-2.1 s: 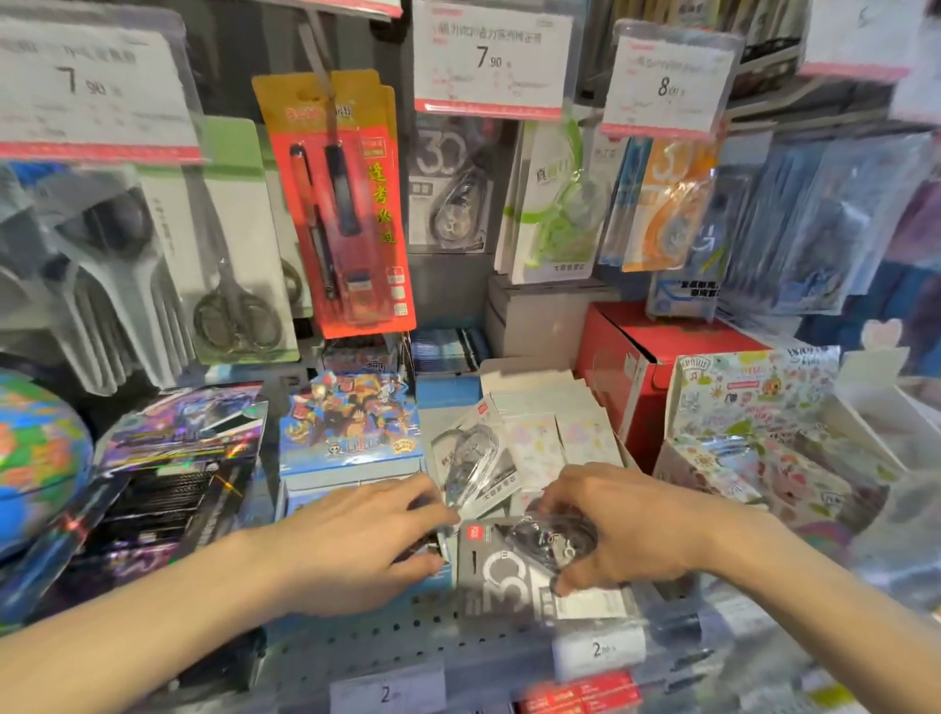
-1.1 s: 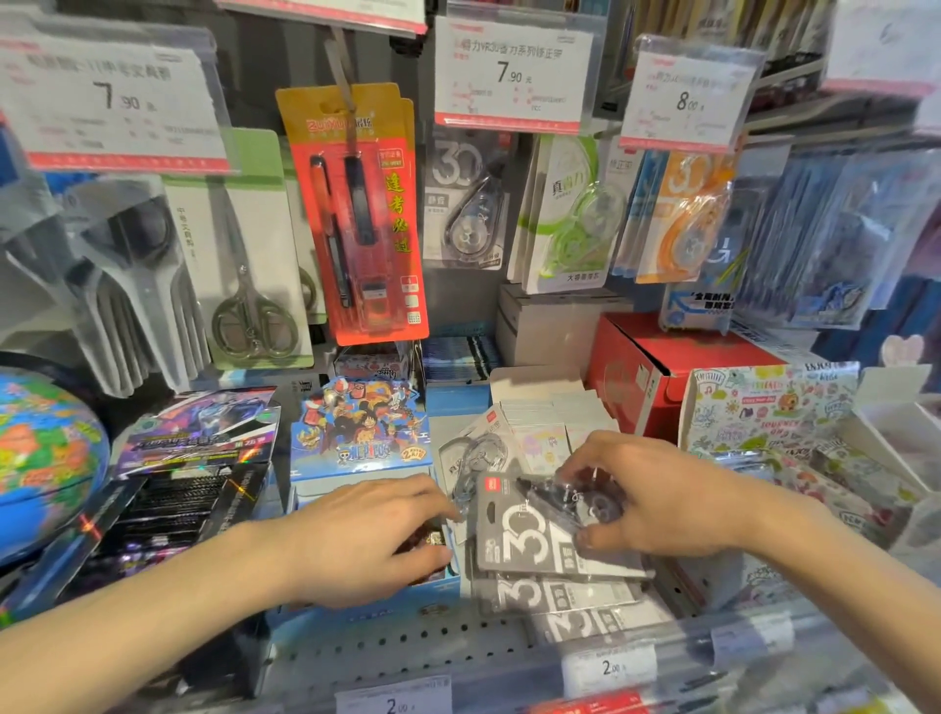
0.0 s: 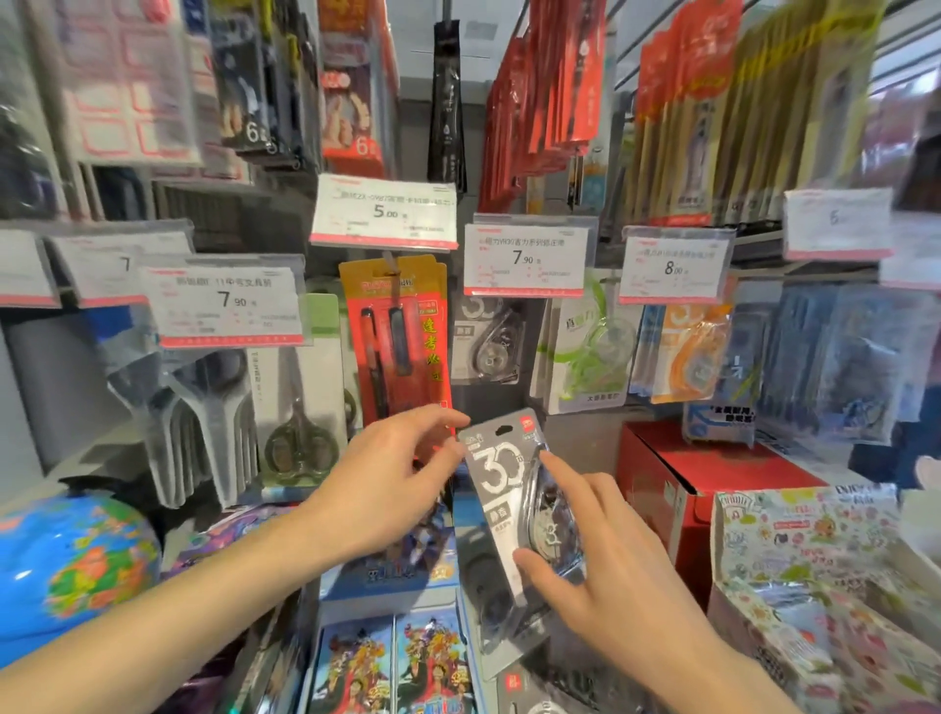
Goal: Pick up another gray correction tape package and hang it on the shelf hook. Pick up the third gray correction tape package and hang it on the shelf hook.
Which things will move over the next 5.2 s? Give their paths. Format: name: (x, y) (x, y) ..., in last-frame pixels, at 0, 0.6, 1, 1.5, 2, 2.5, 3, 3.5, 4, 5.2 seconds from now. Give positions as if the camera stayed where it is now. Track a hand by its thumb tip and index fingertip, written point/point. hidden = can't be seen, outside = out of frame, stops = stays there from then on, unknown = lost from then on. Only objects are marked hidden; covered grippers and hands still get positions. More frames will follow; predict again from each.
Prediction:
gray correction tape package: (523, 498) (564, 416) (570, 386) (538, 336) (512, 342) (496, 329) (481, 339) stops
gray correction tape package: (559, 690) (559, 690) (559, 690) (559, 690) (559, 690) (559, 690) (559, 690) (559, 690) outside (562, 400)
7.90 price tag in clear holder: (525, 256) (525, 256) (550, 251) (552, 226) (552, 229) (553, 231) (545, 252) (525, 258) stops
left hand: (465, 440)/(475, 421) (473, 286)/(490, 235) (479, 251)/(483, 239) (481, 224)/(495, 207) (483, 229)/(499, 208) (486, 233)/(498, 214) (478, 269)/(488, 247) (500, 576)/(510, 529) (492, 684)/(495, 666) (443, 324)/(467, 284)
right hand: (515, 552)/(545, 440) (546, 474)/(588, 372) (551, 449)/(600, 347) (517, 392)/(570, 313) (490, 382)/(541, 327) (472, 366)/(523, 302) (484, 423)/(521, 393) (571, 646)/(569, 591) outside/(587, 664) (563, 447)/(613, 387)

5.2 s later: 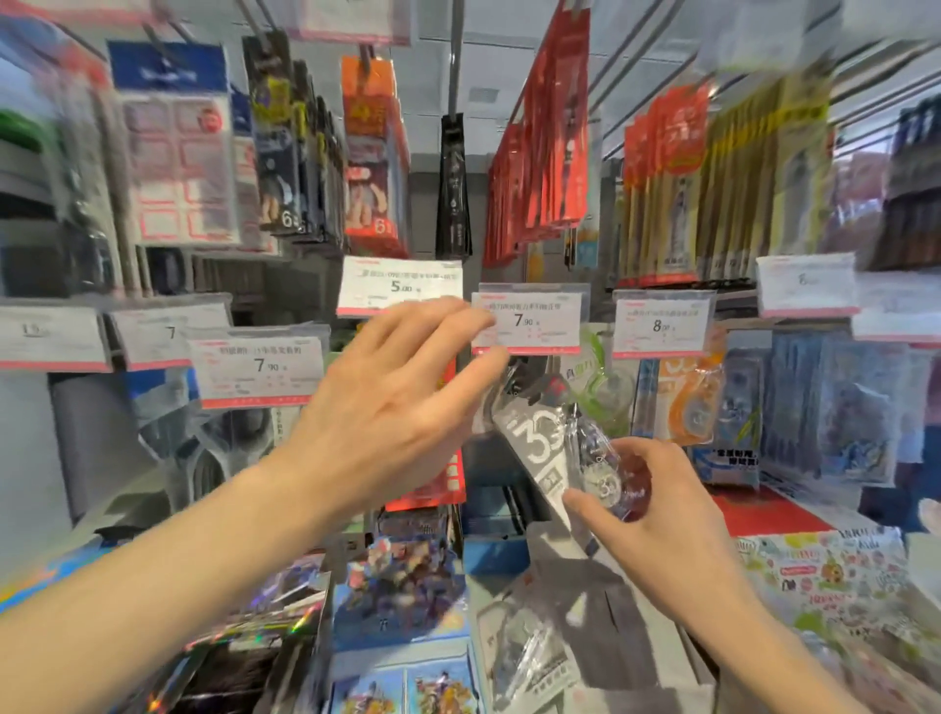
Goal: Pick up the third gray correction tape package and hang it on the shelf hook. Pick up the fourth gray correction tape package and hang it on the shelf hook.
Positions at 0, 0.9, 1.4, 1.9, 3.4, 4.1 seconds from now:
gray correction tape package: (560, 453) (553, 415) (534, 390) (526, 389) (500, 399) (500, 399)
7.90 price tag in clear holder: (528, 319) (543, 303) (543, 294) (542, 295) (530, 323) (525, 319)
left hand: (453, 382)/(473, 346) (489, 304)/(478, 290) (487, 298)/(485, 282) (482, 299)/(482, 283) (479, 345)/(471, 325) outside
right hand: (567, 494)/(613, 436) (543, 452)/(597, 389) (509, 417)/(578, 361) (501, 413)/(568, 370) (515, 513)/(536, 489) outside

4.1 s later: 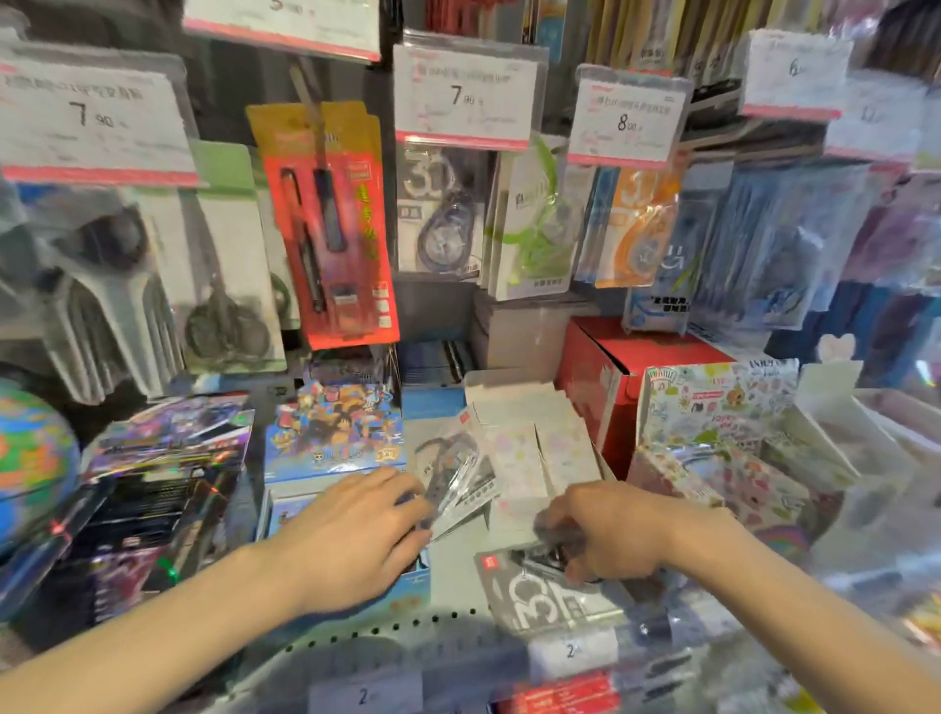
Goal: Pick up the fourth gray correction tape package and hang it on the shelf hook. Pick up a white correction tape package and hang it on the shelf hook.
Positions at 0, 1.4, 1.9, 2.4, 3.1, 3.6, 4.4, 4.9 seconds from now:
gray correction tape package: (548, 584) (502, 299) (497, 245) (471, 211) (456, 211) (445, 204) (443, 213) (443, 213)
7.90 price tag in clear holder: (465, 94) (465, 94) (476, 98) (494, 65) (494, 62) (494, 66) (468, 96) (468, 96)
left hand: (428, 531)/(425, 520) (365, 213)/(365, 180) (395, 91)/(410, 53) (410, 51)/(419, 36) (413, 45)/(420, 31) (407, 55)/(417, 37) (377, 320)/(404, 280) (385, 451)/(393, 419)
right hand: (571, 573)/(551, 531) (508, 330)/(538, 272) (487, 263)/(544, 206) (460, 232)/(521, 174) (445, 221)/(491, 203) (416, 217)/(478, 192) (481, 434)/(497, 432) (493, 464)/(490, 445)

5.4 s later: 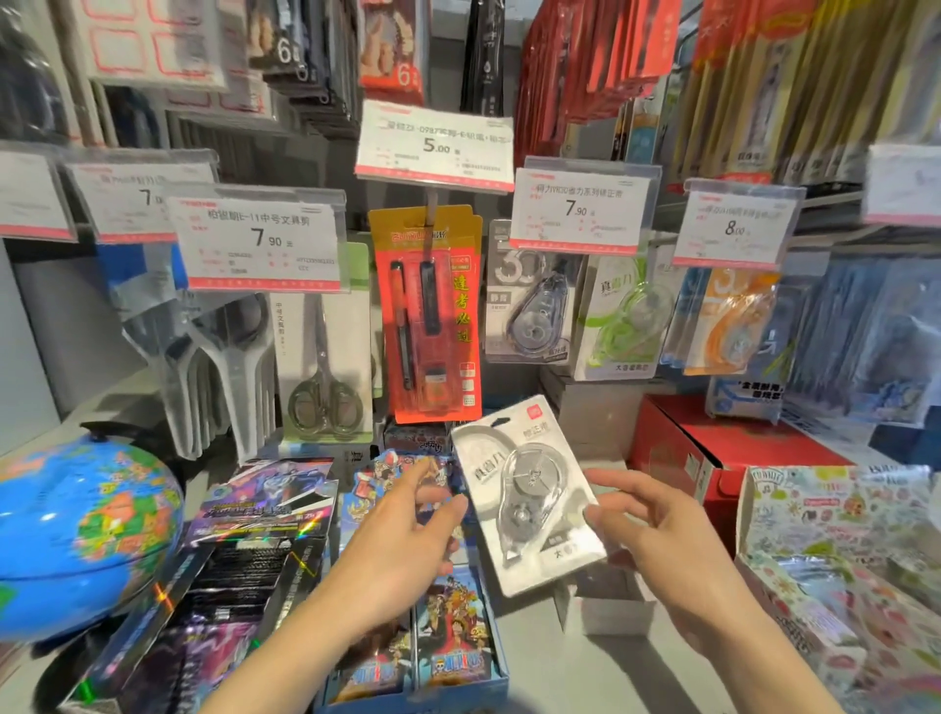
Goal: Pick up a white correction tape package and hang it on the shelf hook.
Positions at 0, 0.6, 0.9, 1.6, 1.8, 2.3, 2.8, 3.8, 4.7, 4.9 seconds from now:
white correction tape package: (526, 493) (465, 533) (456, 546) (623, 469) (645, 449) (715, 393) (737, 385) (734, 361) (638, 301) (632, 301)
7.90 price tag in clear holder: (581, 209) (581, 209) (581, 209) (581, 209) (581, 209) (581, 209) (581, 209) (585, 210) (607, 168) (608, 168)
left hand: (460, 491)/(434, 446) (440, 529)/(423, 487) (445, 540)/(422, 495) (541, 478)/(527, 428) (551, 459)/(537, 404) (582, 393)/(591, 334) (612, 377)/(616, 304) (527, 236)/(533, 158) (546, 165)/(551, 139) (546, 164)/(553, 137)
right hand: (586, 517)/(579, 481) (556, 548)/(534, 509) (558, 562)/(533, 523) (654, 482)/(628, 438) (660, 461)/(641, 420) (641, 464)/(679, 332) (635, 455)/(684, 326) (645, 421)/(696, 307) (555, 349)/(625, 242) (549, 342)/(624, 241)

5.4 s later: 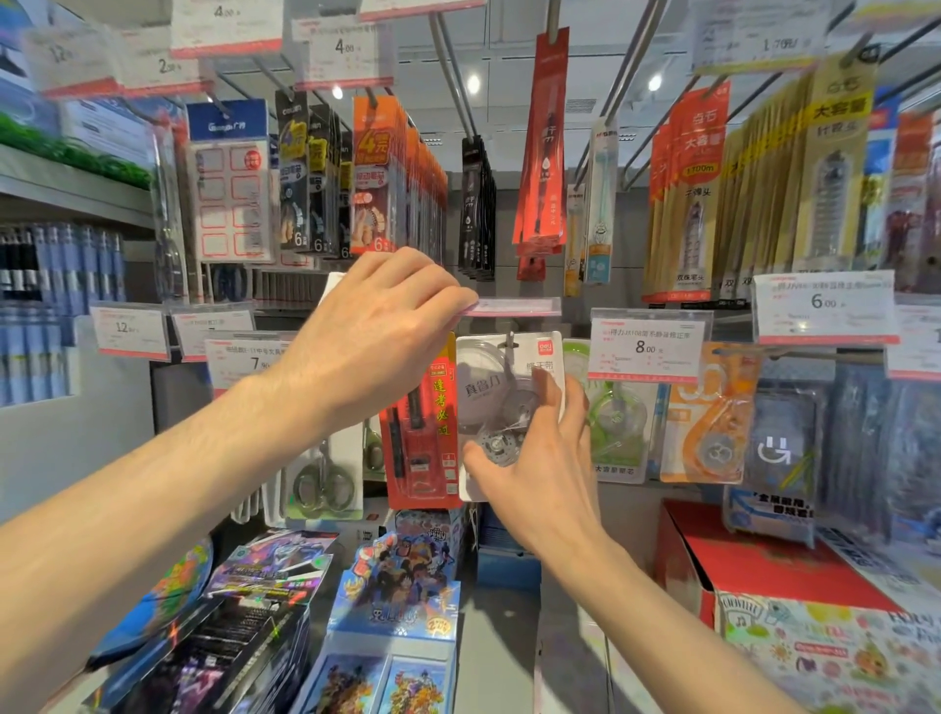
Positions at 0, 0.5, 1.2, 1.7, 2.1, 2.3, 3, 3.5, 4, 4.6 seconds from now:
white correction tape package: (509, 412) (507, 404) (506, 404) (506, 403) (509, 413) (510, 417) (522, 444) stops
7.90 price tag in clear holder: (509, 306) (509, 309) (507, 312) (504, 317) (504, 330) (502, 335) (510, 334) stops
left hand: (449, 309)/(465, 289) (448, 313)/(465, 291) (451, 316)/(463, 291) (453, 321)/(462, 298) (459, 341)/(458, 312) (450, 353)/(461, 319) (475, 373)/(478, 340) (630, 371)/(612, 303) (763, 348)/(762, 286) (761, 337)/(761, 289)
right hand: (470, 440)/(537, 381) (472, 439)/(531, 361) (486, 448)/(502, 368) (491, 453)/(501, 369) (498, 456)/(516, 428) (510, 464)/(524, 423) (532, 480)/(536, 416) (726, 504)/(703, 436) (703, 477)/(734, 374) (686, 479)/(703, 385)

